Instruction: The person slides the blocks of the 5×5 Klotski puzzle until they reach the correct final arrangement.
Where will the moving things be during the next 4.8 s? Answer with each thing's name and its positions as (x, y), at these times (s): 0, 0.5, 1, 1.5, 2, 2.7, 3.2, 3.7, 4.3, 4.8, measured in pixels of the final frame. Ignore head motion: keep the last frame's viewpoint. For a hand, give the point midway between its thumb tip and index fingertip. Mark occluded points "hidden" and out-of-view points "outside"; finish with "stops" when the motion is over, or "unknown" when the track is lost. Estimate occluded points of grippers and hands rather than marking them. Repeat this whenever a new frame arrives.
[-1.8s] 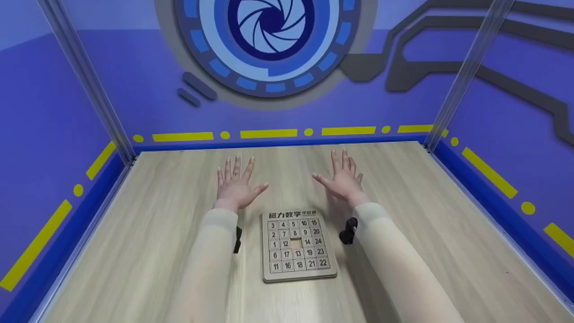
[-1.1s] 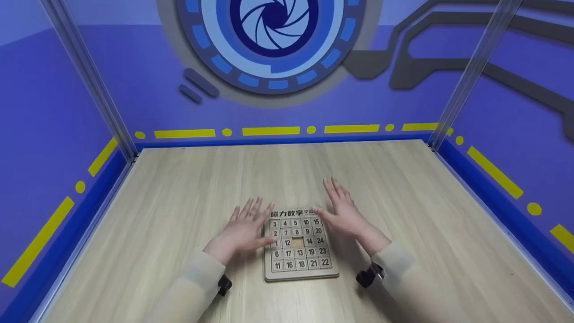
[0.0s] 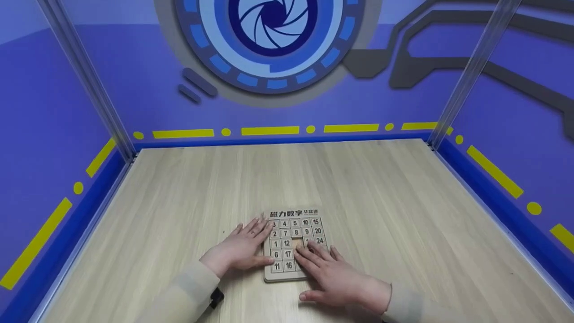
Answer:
number 18 tile: (301, 265) (301, 265) (301, 265) (301, 265) (301, 265) (301, 264) (300, 256) stops
right hand: (299, 275) (299, 274) (300, 274) (300, 268) (299, 260) (304, 284) (302, 273) unknown

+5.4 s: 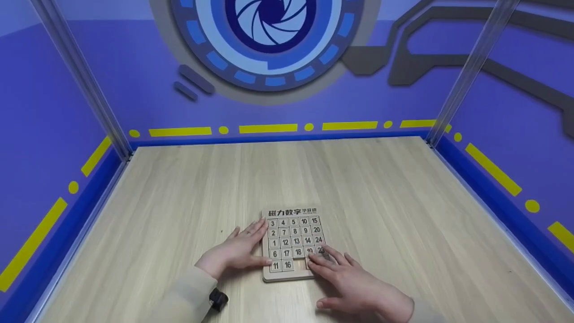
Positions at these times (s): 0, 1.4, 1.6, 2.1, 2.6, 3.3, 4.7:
right hand: (315, 286) (302, 287) unknown

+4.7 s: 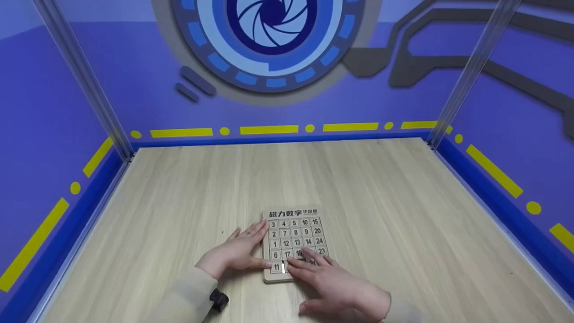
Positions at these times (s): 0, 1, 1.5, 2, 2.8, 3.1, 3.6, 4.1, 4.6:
number 21 tile: (312, 263) (308, 264) (305, 265) (300, 265) stops
number 22 tile: hidden hidden (323, 263) (320, 263) (314, 264) stops
number 23 tile: (321, 251) (321, 251) (321, 251) (321, 251) (321, 251) (321, 252) (322, 252) (323, 262) (323, 263)
right hand: (296, 289) (298, 287) (309, 290) (316, 282) (314, 290) (318, 278) (325, 274) (327, 283) (326, 262)

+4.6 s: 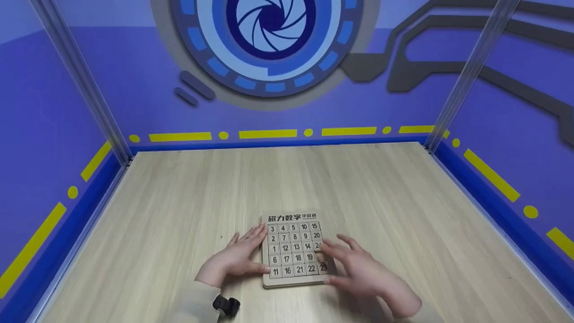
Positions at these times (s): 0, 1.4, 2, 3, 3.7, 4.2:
right hand: (325, 267) (321, 281) unknown

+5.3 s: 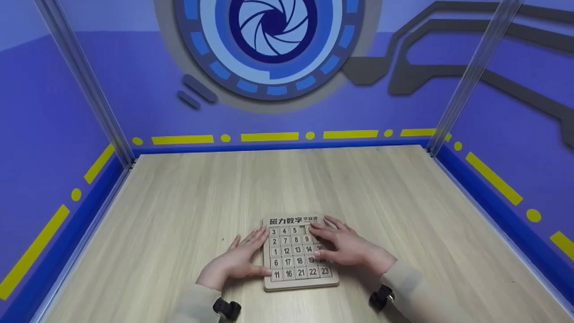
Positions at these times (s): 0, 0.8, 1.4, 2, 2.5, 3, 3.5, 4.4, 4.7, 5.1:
number 5 tile: (294, 231) (294, 231) (297, 230) (306, 230) hidden hidden hidden hidden hidden hidden
right hand: (315, 244) (308, 242) (303, 246) (312, 245) (292, 248) (291, 250) (298, 247) (283, 248) (281, 249) (291, 248)

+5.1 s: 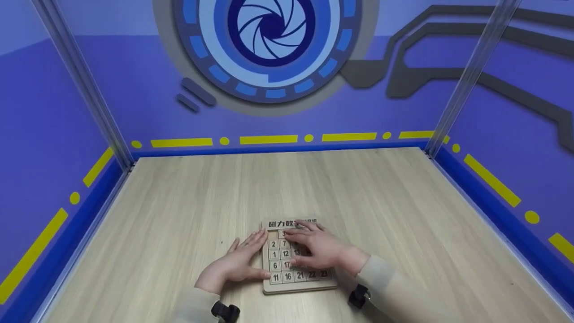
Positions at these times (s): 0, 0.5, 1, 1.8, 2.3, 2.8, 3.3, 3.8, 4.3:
right hand: (289, 251) (284, 257) (280, 257) (280, 255) (283, 272) (281, 263) (281, 265) (283, 281) (281, 273)

